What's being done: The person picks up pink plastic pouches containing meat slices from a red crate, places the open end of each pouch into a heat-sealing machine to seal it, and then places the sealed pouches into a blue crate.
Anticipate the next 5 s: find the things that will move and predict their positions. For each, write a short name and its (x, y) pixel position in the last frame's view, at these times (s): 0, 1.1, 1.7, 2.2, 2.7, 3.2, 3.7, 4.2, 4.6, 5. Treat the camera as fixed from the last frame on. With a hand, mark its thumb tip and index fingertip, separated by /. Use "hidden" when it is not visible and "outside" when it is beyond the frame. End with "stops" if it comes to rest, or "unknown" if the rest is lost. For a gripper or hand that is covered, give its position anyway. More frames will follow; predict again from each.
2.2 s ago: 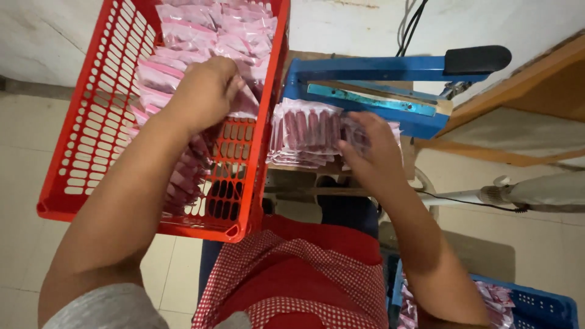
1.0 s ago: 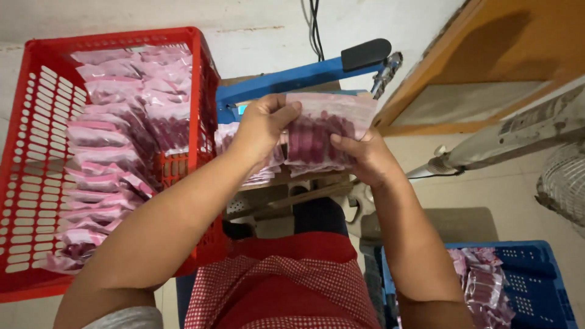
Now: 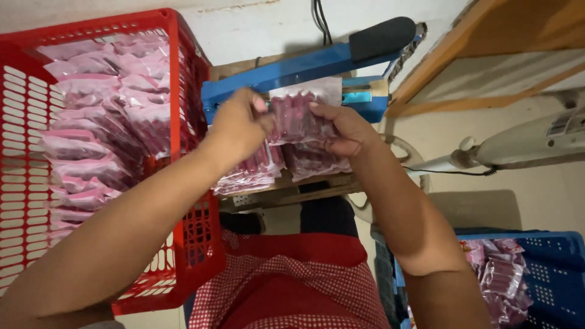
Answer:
pink pouch of meat slices: (304, 111) (315, 120) (315, 124) (311, 119) (310, 112) (315, 139) (309, 144) (309, 144) hidden hidden
pink pouch of meat slices: hidden hidden hidden hidden hidden (156, 137) (170, 134) (158, 137) (159, 148) (261, 165)
blue heat sealer lever with black grip: (313, 64) (305, 88) (305, 89) (311, 79) (313, 67) stops
left hand: (276, 119)/(267, 114) (336, 53)/(334, 57) (336, 61)/(333, 64) (348, 41)/(331, 37) unknown
right hand: (301, 104)/(302, 106) (314, 119)/(311, 118) (314, 125)/(314, 122) (315, 122)/(313, 116) (311, 124)/(318, 117) (336, 136)/(352, 108) (345, 171)/(358, 145) (315, 178)/(320, 146) (209, 187)/(223, 109) (275, 182)/(269, 167)

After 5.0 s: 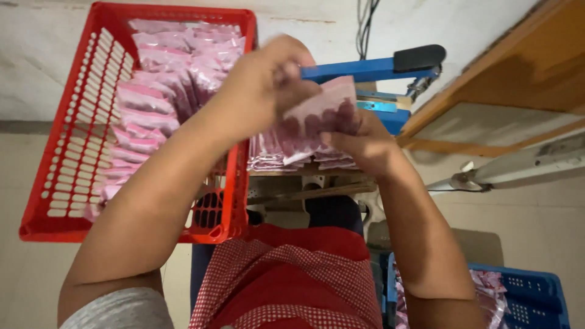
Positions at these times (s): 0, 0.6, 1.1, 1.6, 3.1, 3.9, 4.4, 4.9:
pink pouch of meat slices: (318, 121) (359, 119) (351, 135) (337, 114) (344, 119) (339, 117) (338, 115) (331, 135)
blue heat sealer lever with black grip: (355, 69) (355, 69) (355, 69) (355, 69) (339, 91) (363, 67) stops
left hand: (314, 93)/(312, 69) (339, 108)/(335, 103) (325, 107)/(327, 114) (307, 106)/(303, 100) (422, 68)/(398, 80) (435, 15)/(411, 32) (237, 45)/(224, 62) (205, 97)/(211, 70)
right hand: (323, 141)/(317, 131) (349, 130)/(357, 116) (356, 133)/(358, 133) (343, 113)/(342, 116) (344, 120)/(347, 119) (344, 118)/(344, 117) (339, 118)/(344, 115) (343, 136)/(352, 113)

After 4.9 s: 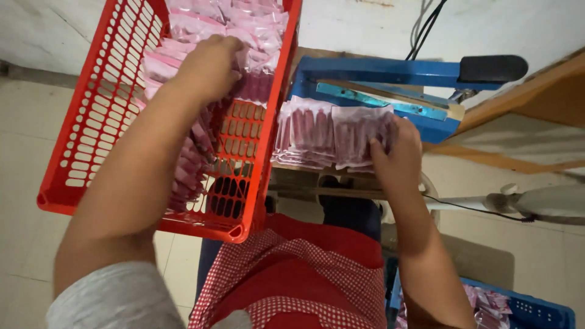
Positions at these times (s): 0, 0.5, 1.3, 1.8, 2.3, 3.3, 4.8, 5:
pink pouch of meat slices: (251, 84) (251, 80) (346, 124) (398, 158) (397, 117) (398, 122) (399, 127) (392, 122)
blue heat sealer lever with black grip: (413, 70) (413, 70) (413, 70) (413, 70) (413, 70) (389, 87) (388, 89) (402, 72)
left hand: (232, 77)/(243, 47) (233, 77)/(242, 78) (332, 107)/(330, 63) (377, 133)/(370, 130) (371, 102)/(352, 94) (531, 71)/(493, 62) (533, 74)/(482, 81) (527, 27)/(487, 31)
right hand: (376, 139)/(389, 115) (381, 141)/(387, 126) (355, 142)/(345, 118) (403, 164)/(402, 153) (407, 103)/(407, 113) (399, 119)/(388, 111) (396, 122)/(393, 118) (394, 121)/(392, 118)

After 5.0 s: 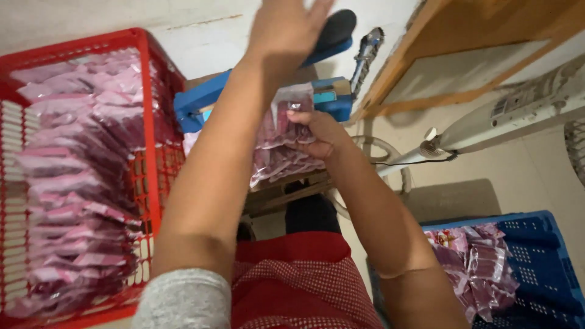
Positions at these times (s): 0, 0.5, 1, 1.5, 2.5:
pink pouch of meat slices: (285, 116) (276, 109) (299, 131) (289, 133) (308, 160)
stack of pink pouches: (265, 158) (257, 141) (270, 139) (268, 139) (276, 153)
left hand: outside/(312, 5) (222, 164)/(185, 154) (226, 151)/(194, 148) (227, 152)/(198, 144) (248, 150)/(236, 141)
right hand: (287, 115)/(286, 111) (274, 109)/(281, 97) (293, 135)/(297, 120) (281, 151)/(294, 122) (300, 173)/(310, 140)

